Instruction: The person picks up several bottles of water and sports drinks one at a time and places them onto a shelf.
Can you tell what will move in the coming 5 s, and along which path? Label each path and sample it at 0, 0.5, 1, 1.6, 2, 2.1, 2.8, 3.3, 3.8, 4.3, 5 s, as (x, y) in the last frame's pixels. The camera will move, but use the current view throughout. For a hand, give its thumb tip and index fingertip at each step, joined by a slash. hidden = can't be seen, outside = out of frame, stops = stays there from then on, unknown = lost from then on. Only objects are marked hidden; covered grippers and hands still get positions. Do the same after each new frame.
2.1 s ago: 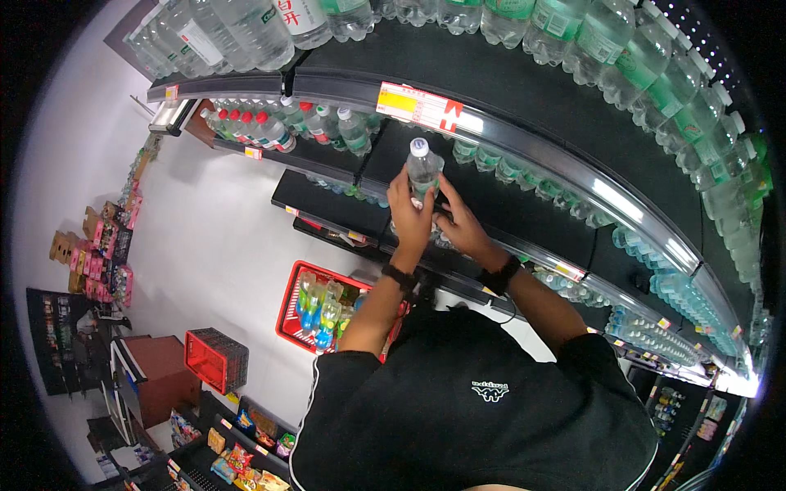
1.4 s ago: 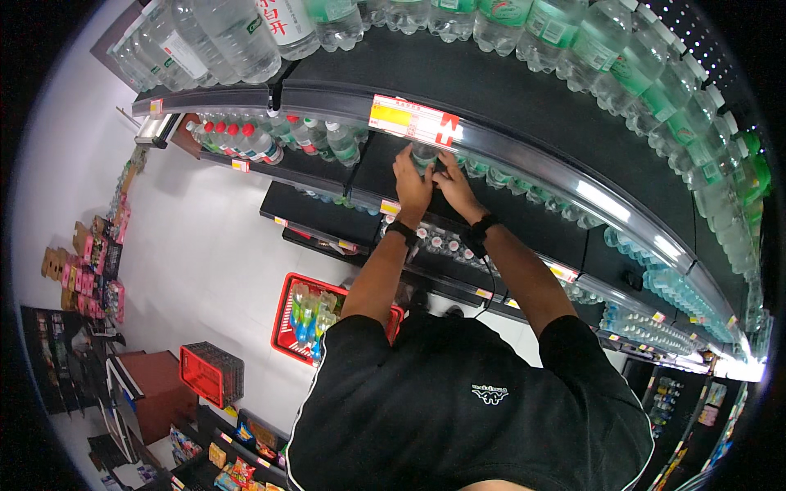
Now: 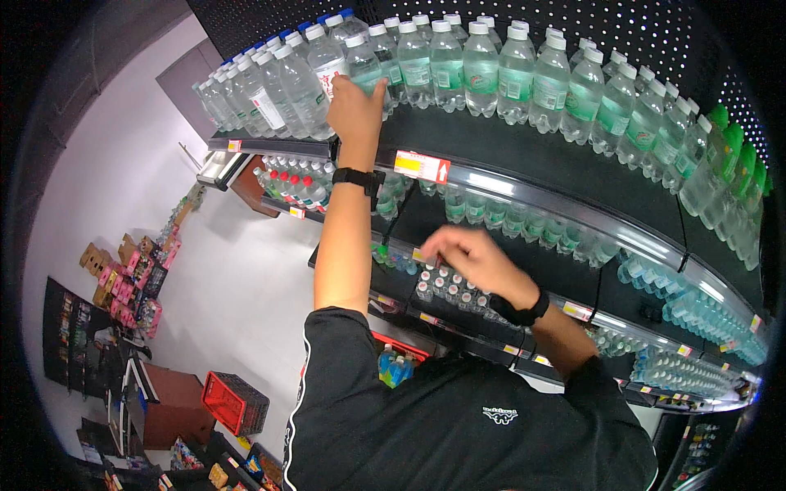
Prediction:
small green-label water bottle: (366, 74) (392, 73) (412, 234) (437, 213) (439, 204) (443, 206) hidden hidden hidden hidden hidden
small green-label water bottle: (688, 155) (688, 155) (688, 155) (688, 155) (688, 155) (688, 155) (688, 155) (690, 160) (699, 326) (514, 303) (417, 199)
left hand: (387, 84)/(348, 85) (411, 87)/(375, 81) (424, 253)/(390, 234) (441, 222)/(424, 205) (446, 203)/(429, 190) (449, 203)/(434, 191) (451, 225)/(450, 212) (541, 296)/(546, 302) (542, 327)/(550, 326) (520, 324)/(511, 289) (433, 201)/(413, 189)
right hand: (440, 249)/(430, 255) (450, 125)/(437, 88) (448, 280)/(433, 238) (443, 245)/(441, 220) (461, 275)/(455, 273) (462, 281)/(455, 279) (696, 218)/(686, 206) (699, 129)/(704, 110) (749, 357)/(761, 308) (523, 307)/(523, 286) (503, 302)/(499, 298)

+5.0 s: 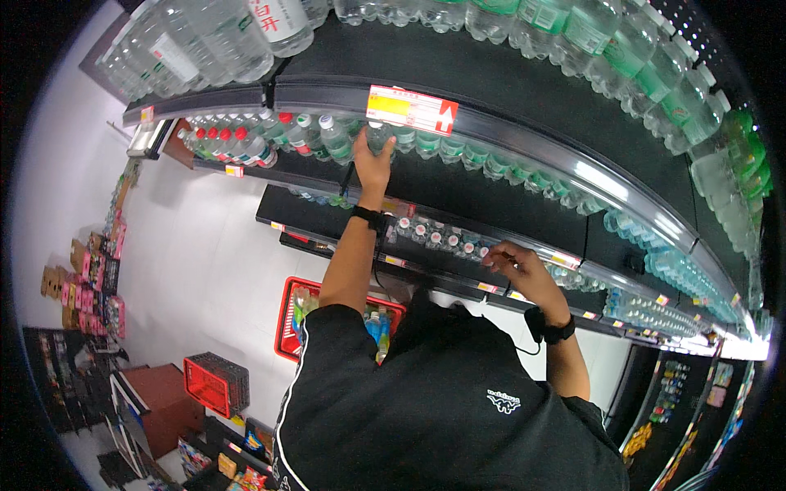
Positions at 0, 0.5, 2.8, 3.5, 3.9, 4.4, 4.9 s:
small green-label water bottle: (377, 137) (358, 146) hidden hidden hidden hidden hidden
left hand: (397, 139)/(372, 127) (366, 146)/(358, 136) unknown
right hand: (496, 263)/(489, 257) (548, 413)/(561, 354) unknown

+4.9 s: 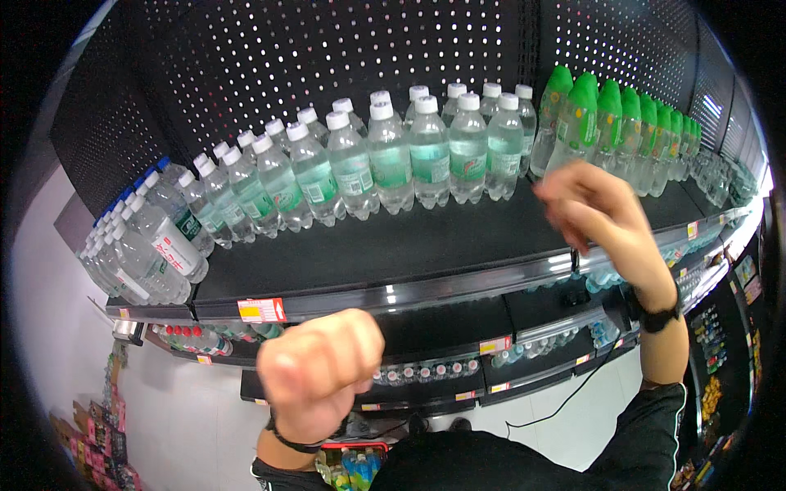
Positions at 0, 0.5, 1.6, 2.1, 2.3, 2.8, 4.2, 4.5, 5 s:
small green-label water bottle: (504, 150) (511, 147) (519, 338) (491, 308) (492, 305) (511, 294) stops
small green-label water bottle: (468, 150) (468, 150) (468, 150) (468, 150) (468, 150) (468, 150) (504, 339) (488, 321) (487, 304)
right hand: (573, 212)/(556, 194) (501, 150)/(523, 124) (526, 357)/(534, 317) (498, 305)/(502, 290) (501, 312)/(506, 296) (521, 246)/(518, 197) (507, 387)/(514, 339) (490, 354)/(492, 319) (482, 340)/(487, 311)

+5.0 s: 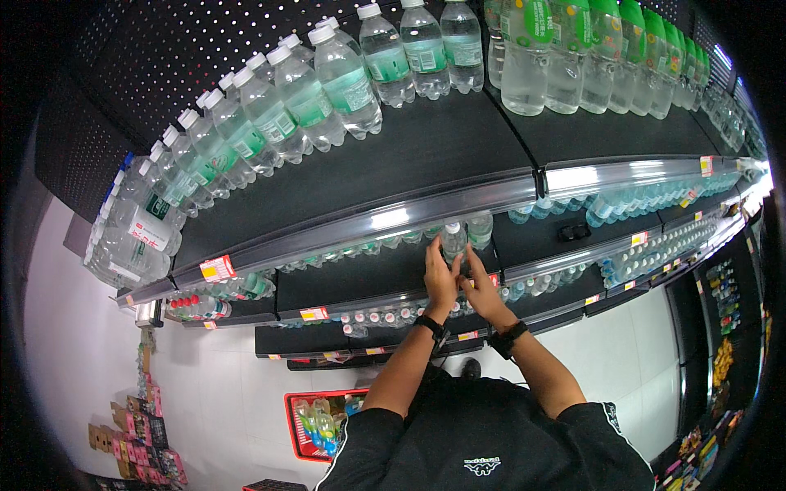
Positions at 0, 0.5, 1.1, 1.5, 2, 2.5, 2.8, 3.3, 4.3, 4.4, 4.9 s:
small green-label water bottle: (348, 83) (348, 83) (348, 83) (348, 83) (348, 83) (335, 79) (344, 144) (435, 292) (431, 235) (428, 243) (428, 243)
left hand: (458, 254)/(438, 234) (463, 244)/(440, 227) (456, 242)/(437, 225) (450, 246)/(431, 225) (336, 175)/(326, 140) (356, 113)/(309, 85) (400, 208)/(305, 162) (449, 316)/(410, 290) (438, 249)/(416, 228) (425, 254)/(406, 235) (284, 208)/(290, 191)
right hand: (463, 280)/(466, 248) (467, 306)/(458, 297) (463, 313)/(455, 314) (453, 316)/(446, 319) (422, 179)/(395, 141) (360, 111)/(350, 82) (449, 235)/(413, 123) (467, 329)/(460, 285) (443, 297)/(441, 273) (441, 299)/(435, 289) (350, 183)/(340, 157)

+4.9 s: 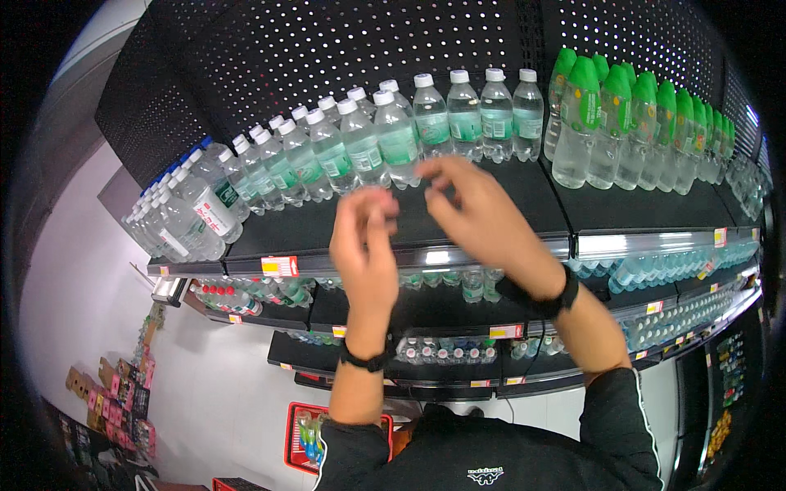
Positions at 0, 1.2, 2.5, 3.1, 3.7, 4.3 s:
small green-label water bottle: (398, 140) (466, 326) (451, 285) stops
small green-label water bottle: (364, 146) (364, 146) (364, 146) (365, 139) (361, 274) (424, 304)
left hand: (377, 223)/(383, 210) (475, 350)/(447, 319) (419, 298)/(429, 293) (367, 170)/(351, 144) (381, 323)/(347, 286) (430, 323)/(417, 293)
right hand: (438, 216)/(431, 193) (482, 364)/(485, 322) (451, 343)/(442, 341) (376, 157)/(380, 128) (389, 338)/(401, 252) (432, 328)/(441, 293)

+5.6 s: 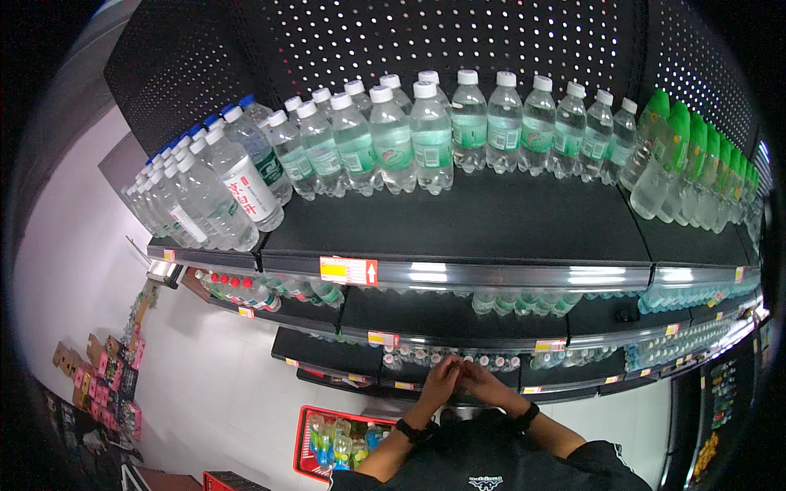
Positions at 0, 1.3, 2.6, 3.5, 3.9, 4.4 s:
small green-label water bottle: (431, 137) (431, 138) (458, 314) (464, 299) (464, 299) hidden
left hand: (459, 365)/(462, 363) (424, 171)/(409, 136) (464, 325)/(448, 301) (454, 315)/(451, 301) (389, 194)/(378, 162) (410, 180)/(379, 139)
right hand: (459, 379)/(452, 370) (426, 151)/(450, 137) (462, 329)/(471, 303) (469, 350)/(462, 345) (427, 183)/(433, 161) (396, 159)/(420, 159)

